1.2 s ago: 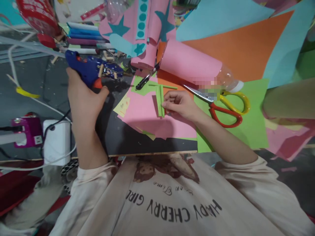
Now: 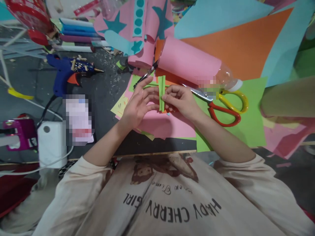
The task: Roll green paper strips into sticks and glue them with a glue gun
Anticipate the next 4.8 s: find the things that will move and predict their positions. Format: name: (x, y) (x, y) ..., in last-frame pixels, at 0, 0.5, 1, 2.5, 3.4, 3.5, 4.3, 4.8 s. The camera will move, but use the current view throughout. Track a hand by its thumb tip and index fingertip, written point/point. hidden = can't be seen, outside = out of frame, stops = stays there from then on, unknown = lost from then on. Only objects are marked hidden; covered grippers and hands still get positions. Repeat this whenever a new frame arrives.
rolled green paper stick: (162, 94) (163, 95) (167, 91) (156, 99) stops
left hand: (143, 84)/(150, 78) (141, 85)/(155, 84) (160, 103)/(159, 98) (156, 100)/(150, 99) (153, 102)/(141, 99) (153, 103)/(140, 99) (157, 107)/(144, 88) (154, 107)/(142, 85)
right hand: (156, 95)/(166, 99) (157, 98)/(164, 99) (162, 98)/(165, 96) (157, 102)/(159, 102) (158, 103)/(160, 103) (158, 103)/(159, 103) (157, 103)/(158, 102) (159, 101)/(162, 97)

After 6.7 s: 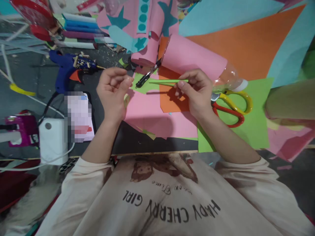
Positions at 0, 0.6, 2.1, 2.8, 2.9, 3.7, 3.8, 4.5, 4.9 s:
rolled green paper stick: (171, 81) (170, 106) (165, 107) (165, 107) (165, 107) (168, 110) stops
pink paper piece with rounded end: (146, 104) (146, 104) (146, 104) (146, 104) (154, 107) (158, 100) (164, 87) (179, 73) (185, 69)
left hand: (128, 80)/(120, 74) (139, 86)/(144, 86) (157, 104)/(149, 96) (156, 103)/(147, 100) (156, 100)/(147, 101) (144, 84)/(139, 87) (132, 76)/(131, 82) (93, 72)/(80, 57) (83, 90)/(62, 71)
right hand: (178, 82)/(180, 81) (170, 100)/(167, 101) (163, 99)/(163, 106) (163, 99)/(164, 106) (163, 98)/(164, 105) (156, 108)/(175, 113) (165, 93)/(176, 106) (166, 87)/(173, 99) (169, 88)/(178, 95)

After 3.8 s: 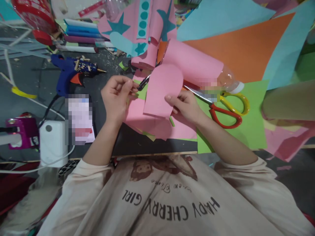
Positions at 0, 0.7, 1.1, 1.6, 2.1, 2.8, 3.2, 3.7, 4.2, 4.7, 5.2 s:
blue hot glue gun: (70, 68) (70, 68) (70, 67) (94, 71) (122, 75) (125, 79) (124, 78) (123, 78) (118, 74) (113, 72) (108, 70)
pink paper piece with rounded end: (163, 90) (178, 76) (184, 73) (193, 70) (194, 69) (194, 69) (194, 69) (192, 70) (190, 71) stops
left hand: (132, 79)/(131, 84) (94, 75)/(81, 61) (84, 92)/(64, 74) unknown
right hand: (164, 96)/(175, 108) (165, 90)/(173, 101) (168, 90)/(177, 97) (171, 81)/(176, 98) (173, 78)/(175, 97) (173, 78)/(176, 99) (172, 77)/(175, 97) (171, 79)/(176, 100) (169, 83)/(176, 101) (168, 86)/(175, 104) (167, 87)/(176, 104)

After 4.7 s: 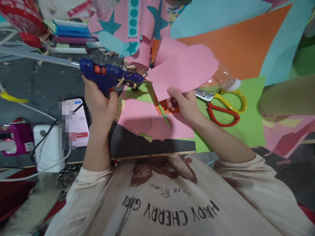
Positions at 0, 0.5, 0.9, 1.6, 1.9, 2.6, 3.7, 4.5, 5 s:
blue hot glue gun: (105, 74) (100, 72) (99, 70) (77, 67) (85, 61) (84, 63) stops
rolled green paper stick: (149, 85) (149, 85) (149, 85) (149, 85) (149, 85) (160, 90) (151, 86) (150, 86) (148, 87)
pink paper piece with rounded end: (182, 71) (182, 73) (180, 73) (181, 72) (194, 67) (205, 63) (185, 77) (184, 80) (182, 82)
left hand: (114, 93)/(88, 72) (110, 94)/(79, 72) (109, 93)/(79, 71) (88, 90)/(68, 72) (92, 87)/(73, 60) (152, 94)/(156, 90) (155, 91)/(152, 89) (154, 92)/(152, 88) (150, 89)/(150, 80)
right hand: (163, 86)/(171, 105) (161, 87)/(171, 104) (161, 88)/(171, 105) (162, 87)/(173, 103) (173, 78)/(177, 99) (177, 74)/(174, 94) (160, 92)/(163, 102) (157, 95)/(162, 104) (155, 99)/(159, 104)

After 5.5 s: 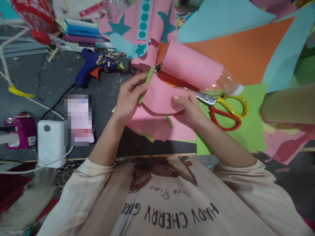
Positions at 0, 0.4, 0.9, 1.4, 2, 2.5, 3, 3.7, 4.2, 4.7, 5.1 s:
rolled green paper stick: (147, 85) (157, 90) (162, 92) (163, 94) (162, 96) (164, 94) (164, 94) (165, 96) (163, 98) stops
pink paper piece with rounded end: (165, 97) (164, 109) (163, 110) (161, 111) (160, 113) (161, 111) (161, 112) (161, 114) stops
left hand: (148, 84)/(150, 77) (158, 94)/(158, 88) (159, 100)/(157, 80) (164, 102)/(160, 91) (164, 99)/(161, 98) (161, 98)/(157, 94) (160, 97)/(156, 96) (161, 102)/(152, 96) (162, 104)/(158, 99) (163, 105)/(160, 100) (164, 102)/(158, 99)
right hand: (174, 94)/(167, 97) (161, 103)/(162, 105) (167, 96)/(167, 94) (165, 94)/(168, 95) (164, 98)/(165, 98) (169, 94)/(168, 95) (166, 98)/(166, 96) (166, 98)/(166, 97) (165, 101)/(166, 89) (163, 103)/(168, 83) (164, 102)/(171, 81)

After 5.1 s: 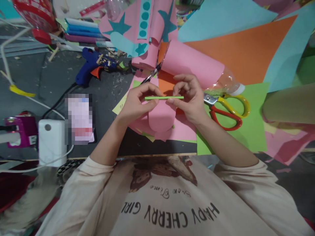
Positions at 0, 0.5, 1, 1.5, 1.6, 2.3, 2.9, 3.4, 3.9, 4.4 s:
rolled green paper stick: (164, 98) (162, 95) (163, 94) (163, 95) (163, 95) (160, 99) (167, 90) (161, 99) (169, 90) (169, 91)
pink paper piece with rounded end: (162, 115) (160, 112) (160, 111) (160, 112) (160, 112) (159, 117) (164, 108) (162, 117) (168, 109) (168, 111)
left hand: (164, 102)/(159, 99) (163, 99)/(154, 96) (161, 101)/(148, 94) (162, 102)/(144, 95) (162, 103)/(144, 95) (164, 105)/(165, 100) (155, 94)/(145, 90) (164, 102)/(165, 99) (153, 93)/(146, 91) (129, 70)/(134, 79)
right hand: (164, 101)/(172, 80) (167, 99)/(167, 97) (169, 98)/(167, 96) (169, 99)/(171, 96) (169, 99)/(172, 96) (165, 102)/(170, 99) (172, 93)/(177, 91) (166, 100)/(172, 98) (175, 92)/(179, 89) (173, 93)/(176, 91)

